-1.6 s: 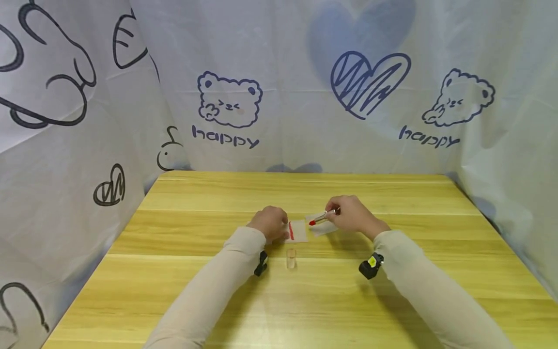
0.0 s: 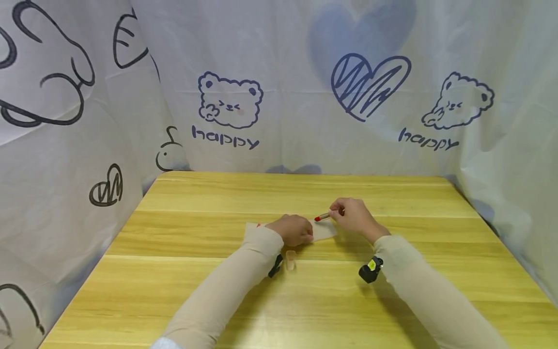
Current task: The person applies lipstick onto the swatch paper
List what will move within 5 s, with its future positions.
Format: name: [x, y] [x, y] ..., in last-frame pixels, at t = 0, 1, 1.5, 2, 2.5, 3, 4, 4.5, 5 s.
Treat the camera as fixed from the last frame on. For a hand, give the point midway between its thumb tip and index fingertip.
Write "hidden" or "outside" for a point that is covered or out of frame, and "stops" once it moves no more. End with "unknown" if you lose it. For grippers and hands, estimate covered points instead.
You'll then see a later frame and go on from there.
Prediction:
red lipstick in a metallic tube: [329, 214] [331, 218] [331, 218] [332, 221] [334, 224] [336, 228] [338, 232] [338, 231] [336, 225]
right hand: [325, 211] [330, 211] [330, 212] [331, 214] [334, 217] [335, 218] [336, 220] [337, 220] [336, 216]

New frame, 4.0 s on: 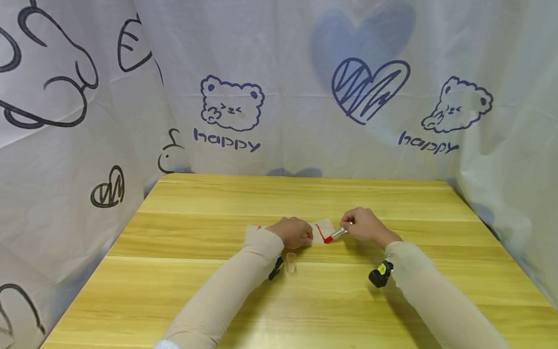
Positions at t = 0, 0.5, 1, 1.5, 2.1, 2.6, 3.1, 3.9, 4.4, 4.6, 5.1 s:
red lipstick in a metallic tube: [338, 234] [338, 233] [336, 227] [337, 219] [333, 233] [327, 259] [311, 278] [305, 286] stops
left hand: [309, 239] [309, 239] [308, 238] [301, 223] [304, 242] [307, 255] [309, 273] [305, 275] stops
right hand: [336, 222] [337, 222] [336, 218] [339, 212] [333, 227] [329, 252] [314, 272] [308, 281] stops

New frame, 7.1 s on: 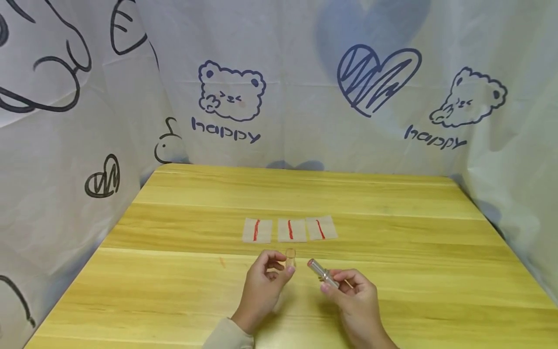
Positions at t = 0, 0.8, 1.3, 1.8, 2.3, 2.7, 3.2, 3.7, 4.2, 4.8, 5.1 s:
red lipstick in a metallic tube: [324, 274] [329, 274] [326, 276] [328, 273] [327, 271] [325, 271] [325, 272] [323, 277] [314, 284] stops
clear lipstick cap: [290, 258] [290, 258] [291, 258] [289, 256] [284, 258] [283, 260] [287, 265] [291, 275] [293, 281] [297, 284] [298, 286]
left hand: [290, 258] [286, 247] [287, 248] [290, 253] [286, 256] [283, 259] [286, 264] [291, 272] [295, 279] [298, 284] [300, 285]

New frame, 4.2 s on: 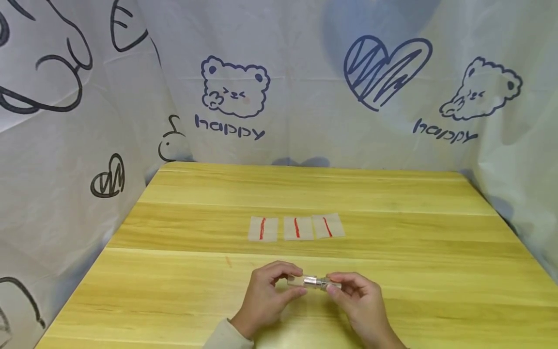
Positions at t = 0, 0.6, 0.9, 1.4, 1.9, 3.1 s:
red lipstick in a metallic tube: [322, 283] [320, 286] [320, 286] [320, 290] [317, 293] [361, 223]
clear lipstick cap: [301, 281] [305, 285] [307, 287] [306, 288] [308, 286] [362, 215]
left hand: [302, 278] [306, 283] [307, 285] [307, 285] [309, 281] [262, 243]
right hand: [324, 278] [323, 278] [322, 278] [320, 282] [315, 290] [347, 225]

